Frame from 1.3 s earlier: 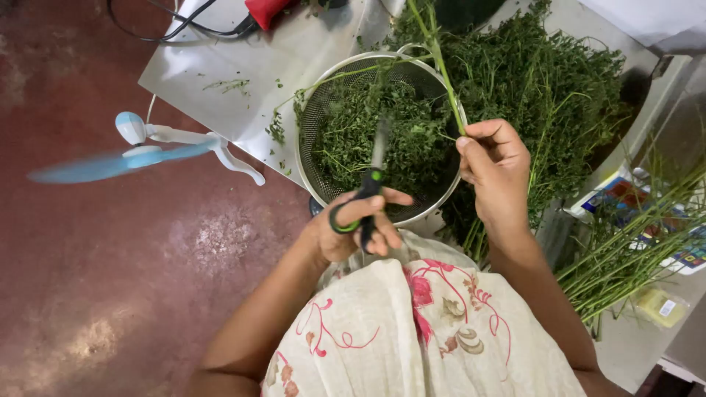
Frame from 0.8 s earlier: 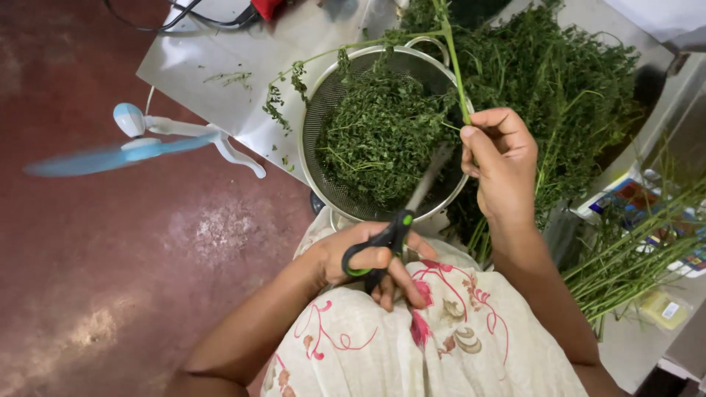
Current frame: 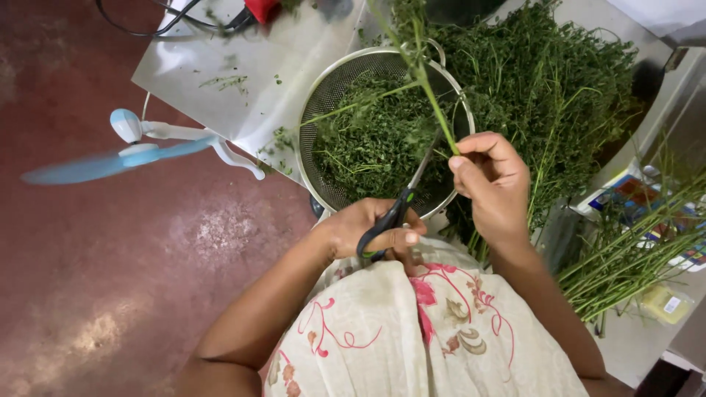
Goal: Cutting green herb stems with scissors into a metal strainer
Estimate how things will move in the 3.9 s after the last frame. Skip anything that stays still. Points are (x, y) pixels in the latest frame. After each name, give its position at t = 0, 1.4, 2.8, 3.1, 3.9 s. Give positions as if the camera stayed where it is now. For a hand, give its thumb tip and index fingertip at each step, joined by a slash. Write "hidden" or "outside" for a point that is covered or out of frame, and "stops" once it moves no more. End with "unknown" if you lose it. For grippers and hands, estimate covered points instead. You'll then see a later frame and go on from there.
black and green scissors: (405, 198) (542, 202) (431, 195) (421, 188) (367, 175)
branched green herb stem: (427, 88) outside (470, 89) (462, 94) (413, 123)
left hand: (420, 241)/(424, 232) (546, 241)/(573, 221) (451, 240)/(448, 208) (445, 226)/(445, 208) (377, 216)/(407, 187)
right hand: (454, 161)/(461, 152) outside (487, 185)/(484, 176) (485, 184)/(484, 179) (455, 180)/(459, 171)

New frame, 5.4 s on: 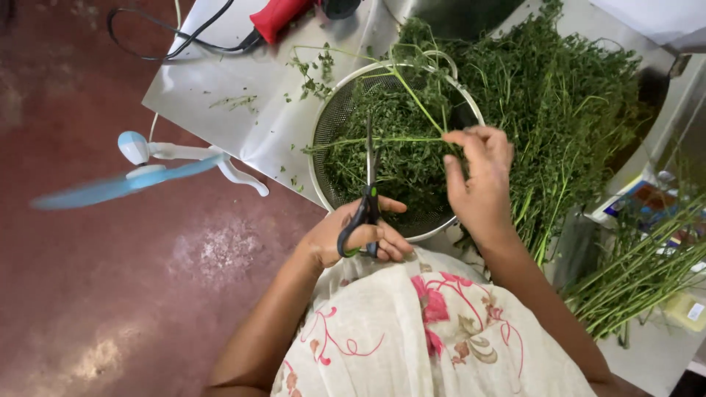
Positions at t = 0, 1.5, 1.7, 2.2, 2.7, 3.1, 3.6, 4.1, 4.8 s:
black and green scissors: (370, 194) (376, 206) (374, 207) (377, 201) (373, 202) (373, 201) (383, 217) (402, 202) (411, 189)
branched green herb stem: (421, 110) (435, 92) (429, 97) (425, 92) (426, 101) (424, 105) (457, 110) (453, 118) (447, 117)
left hand: (382, 235)/(407, 210) (385, 251)/(409, 221) (385, 250)/(407, 220) (389, 247)/(415, 210) (385, 249)/(408, 212) (386, 246)/(410, 210) (383, 253)/(411, 240) (408, 233)/(431, 223) (415, 229)/(443, 210)
right hand: (448, 158)/(445, 139) (430, 149)/(425, 140) (420, 145)/(420, 134) (429, 138)/(425, 131) (439, 112)/(435, 96) (422, 148)/(414, 133) (451, 113)/(455, 114) (451, 123)/(453, 127) (456, 126)/(452, 126)

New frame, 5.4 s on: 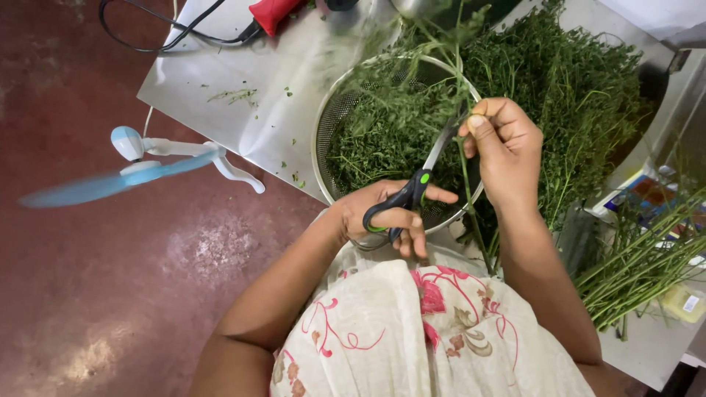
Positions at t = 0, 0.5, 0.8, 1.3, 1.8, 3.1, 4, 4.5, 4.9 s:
black and green scissors: (420, 182) (422, 177) (403, 188) (397, 202) (405, 202) (410, 195) (375, 210) (389, 207) (391, 209)
branched green herb stem: (461, 105) (457, 102) (454, 112) (445, 117) (444, 118) (445, 123) (455, 127) (439, 118) (435, 116)
left hand: (420, 225)/(454, 198) (426, 215)/(450, 200) (412, 226)/(432, 202) (402, 239)/(430, 219) (406, 241)/(429, 234) (416, 230)/(431, 227) (378, 251)/(414, 225) (386, 248)/(426, 231) (383, 253)/(428, 237)
right hand: (472, 116)/(470, 117) (470, 120)/(469, 119) (470, 122)/(471, 115) (458, 127)/(455, 119) (453, 131)/(452, 129) (449, 141)/(456, 138) (458, 141)/(461, 137) (453, 149)/(455, 142) (451, 147)/(451, 141)

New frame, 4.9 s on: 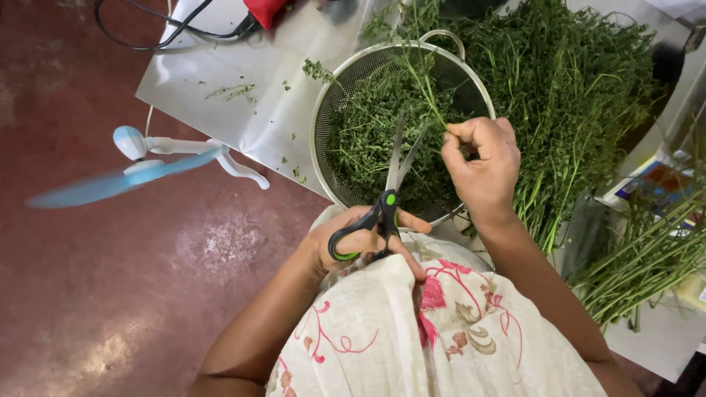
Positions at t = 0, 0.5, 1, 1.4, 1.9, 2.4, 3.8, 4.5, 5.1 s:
black and green scissors: (388, 202) (384, 201) (394, 185) (397, 192) (394, 185) (390, 188) (379, 188) (387, 205) (399, 196)
branched green herb stem: (432, 105) (437, 105) (423, 115) (427, 114) (414, 118) (438, 114) (422, 116) (431, 103) (440, 116)
left hand: (380, 247)/(427, 229) (382, 250)/(430, 223) (388, 228)/(432, 213) (396, 238)/(438, 221) (396, 228)/(434, 213) (404, 226)/(422, 212) (401, 235)/(418, 204) (394, 255)/(431, 220) (400, 244)/(444, 227)
right hand: (450, 137)/(450, 131) (453, 133)/(453, 129) (438, 149)/(435, 146) (443, 148)/(444, 141) (435, 153)/(437, 147) (448, 139)/(452, 132) (445, 130)/(425, 123) (440, 108)/(438, 107) (457, 118)/(452, 113)

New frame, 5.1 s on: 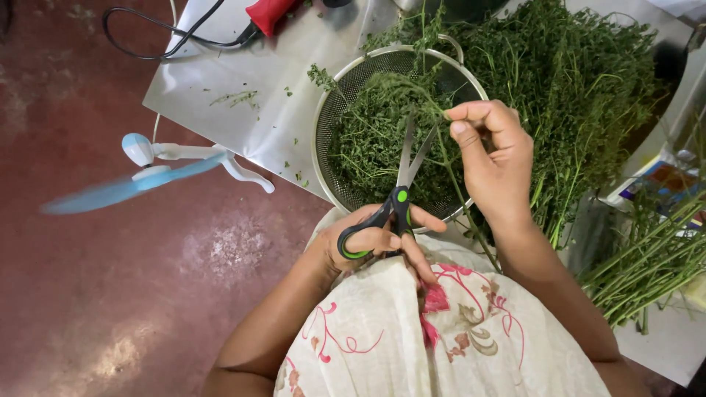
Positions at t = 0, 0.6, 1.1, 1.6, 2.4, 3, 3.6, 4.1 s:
black and green scissors: (399, 198) (395, 192) (396, 192) (398, 191) (361, 182) (391, 182) (400, 215) (399, 211)
branched green herb stem: (438, 119) (430, 120) (439, 120) (436, 122) (438, 122) (496, 103) (510, 95) (481, 104)
left hand: (400, 246)/(444, 229) (393, 241)/(438, 223) (406, 230)/(428, 216) (401, 239)/(436, 200) (377, 219)/(396, 191) (400, 216)/(421, 209) (410, 273)/(420, 234) (415, 282)/(371, 229)
right hand: (455, 121)/(450, 116) (435, 134)/(435, 133) (459, 125)/(451, 121) (459, 136)/(448, 128) (447, 182)/(460, 157) (545, 184)/(544, 169) (546, 174)/(537, 153) (526, 177)/(514, 164)

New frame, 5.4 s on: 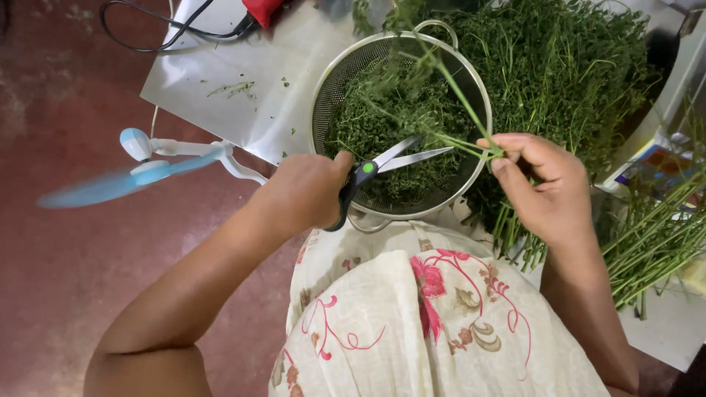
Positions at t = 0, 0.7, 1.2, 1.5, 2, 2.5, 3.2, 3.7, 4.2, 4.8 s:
black and green scissors: (368, 169) (362, 159) (339, 131) (353, 159) (354, 160) (346, 160) (358, 149) (367, 181) (391, 169) (390, 173)
branched green herb stem: (452, 94) (500, 98) (498, 99) (510, 103) (463, 114) (487, 108) (463, 120) (526, 107) (534, 123) (531, 125)
left hand: (322, 193)/(332, 179) (319, 180)/(324, 172) (295, 158)/(299, 153) (337, 202)/(317, 168) (324, 179)/(316, 168) (300, 182)/(320, 155) (329, 172)/(328, 176) (368, 228)/(386, 211) (395, 203)/(405, 202) (403, 206)/(405, 213)
right hand: (497, 158)/(489, 142) (511, 137)/(497, 129) (521, 157)/(521, 171) (529, 156)/(519, 139) (499, 175)/(495, 154) (513, 166)/(514, 177) (500, 179)/(492, 162) (540, 158)/(527, 151) (554, 183)/(552, 163) (548, 179)/(543, 157)

